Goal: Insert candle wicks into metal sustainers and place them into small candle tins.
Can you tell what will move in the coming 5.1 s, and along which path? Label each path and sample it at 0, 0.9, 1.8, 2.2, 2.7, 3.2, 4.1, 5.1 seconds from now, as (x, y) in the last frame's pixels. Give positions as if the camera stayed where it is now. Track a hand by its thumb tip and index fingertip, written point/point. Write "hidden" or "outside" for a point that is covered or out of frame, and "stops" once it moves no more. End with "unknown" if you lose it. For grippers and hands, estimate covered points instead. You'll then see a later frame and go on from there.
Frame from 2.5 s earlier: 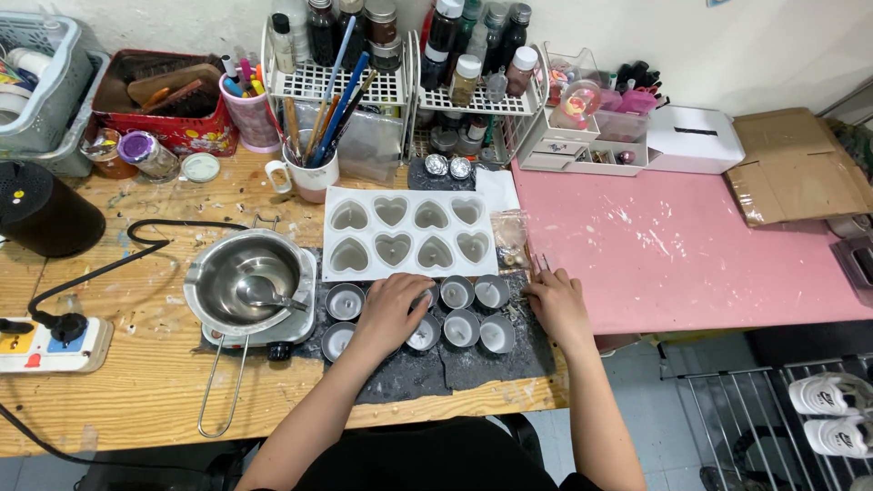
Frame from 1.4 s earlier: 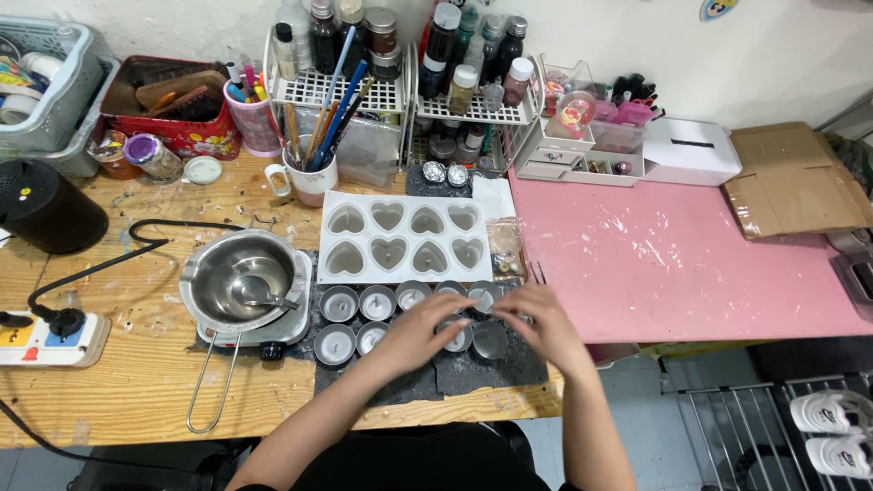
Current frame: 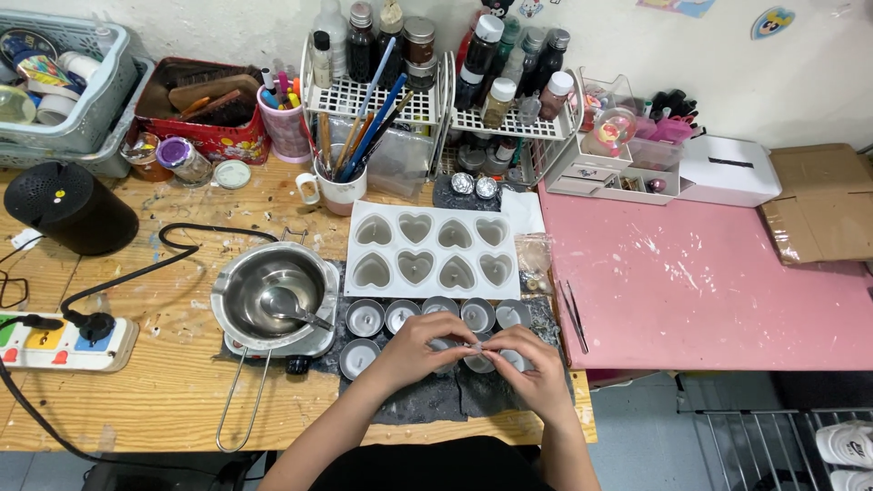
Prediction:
short candle wick with metal sustainer: (479, 351) (481, 343) (474, 329) (504, 235) (490, 228) stops
left hand: (473, 356)/(475, 343) (473, 352)/(476, 342) (469, 337)/(469, 308) (444, 315)/(440, 296) stops
right hand: (488, 356)/(488, 344) (489, 350)/(490, 339) (487, 329)/(490, 319) (510, 237)/(514, 233) (495, 231)/(496, 229) stops

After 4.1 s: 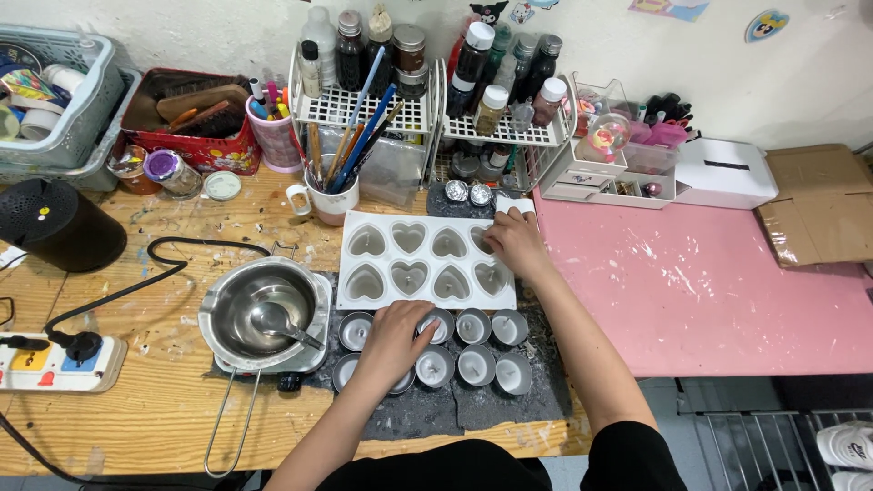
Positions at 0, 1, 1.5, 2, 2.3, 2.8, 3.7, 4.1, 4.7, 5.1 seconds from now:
short candle wick with metal sustainer: hidden hidden hidden hidden hidden (527, 311) (525, 310) (491, 346) (467, 351) (449, 341)
left hand: (436, 326)/(431, 307) (437, 327)/(432, 307) (438, 327)/(431, 307) (442, 331)/(439, 307) (461, 347)/(463, 322) (469, 355)/(470, 330) (483, 360)/(485, 335) (486, 358)/(489, 339) (455, 361)/(463, 343) (437, 349)/(441, 333)
right hand: (489, 244)/(489, 241) (490, 242)/(490, 237) (488, 244)/(489, 239) (533, 253)/(531, 244) (547, 329)/(546, 318) (526, 323)/(530, 316) (536, 319)/(534, 307) (498, 358)/(501, 353) (478, 357)/(480, 348) (461, 350)/(462, 339)

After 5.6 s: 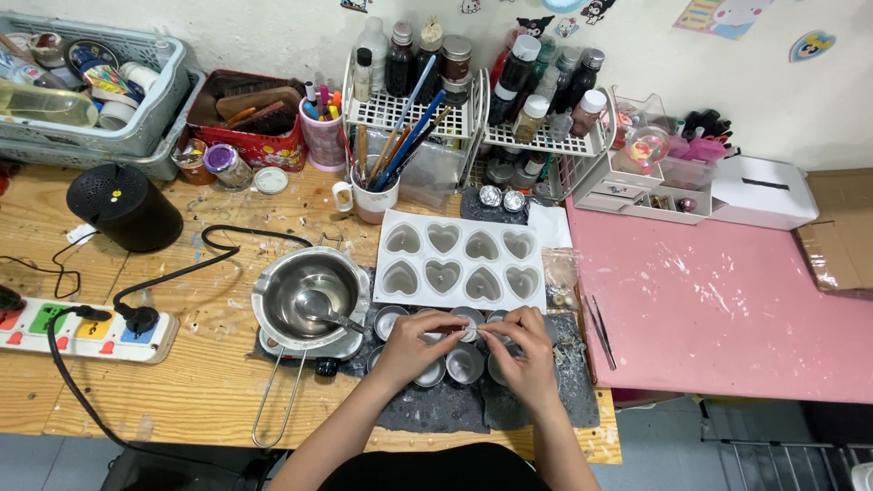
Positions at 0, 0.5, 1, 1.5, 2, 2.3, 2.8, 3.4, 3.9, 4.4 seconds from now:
short candle wick with metal sustainer: (473, 329) (467, 322) (489, 305) (452, 249) (440, 238) stops
left hand: (462, 335)/(467, 321) (459, 331)/(461, 314) (444, 316)/(443, 302) (449, 328)/(437, 308) (449, 326)/(437, 308) (449, 323)/(436, 308) (449, 324)/(435, 308) (448, 323)/(435, 307) stops
right hand: (485, 338)/(484, 325) (479, 329)/(479, 318) (498, 315)/(497, 304) (458, 250)/(462, 245) (446, 241)/(446, 237) (445, 241)/(446, 238) (445, 237)/(446, 236) (444, 238)/(446, 235) (446, 242)/(447, 237) (547, 275)/(549, 265)

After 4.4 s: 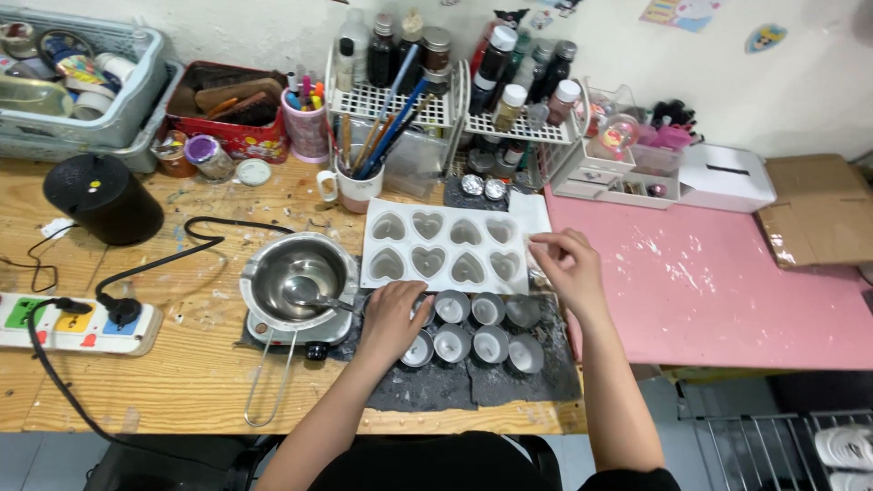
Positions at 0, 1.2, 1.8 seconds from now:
left hand: (430, 302)/(424, 287) (505, 367)/(509, 354) (506, 385)/(513, 375)
right hand: (530, 252)/(531, 243) (555, 334)/(553, 322) (552, 342)/(559, 335)

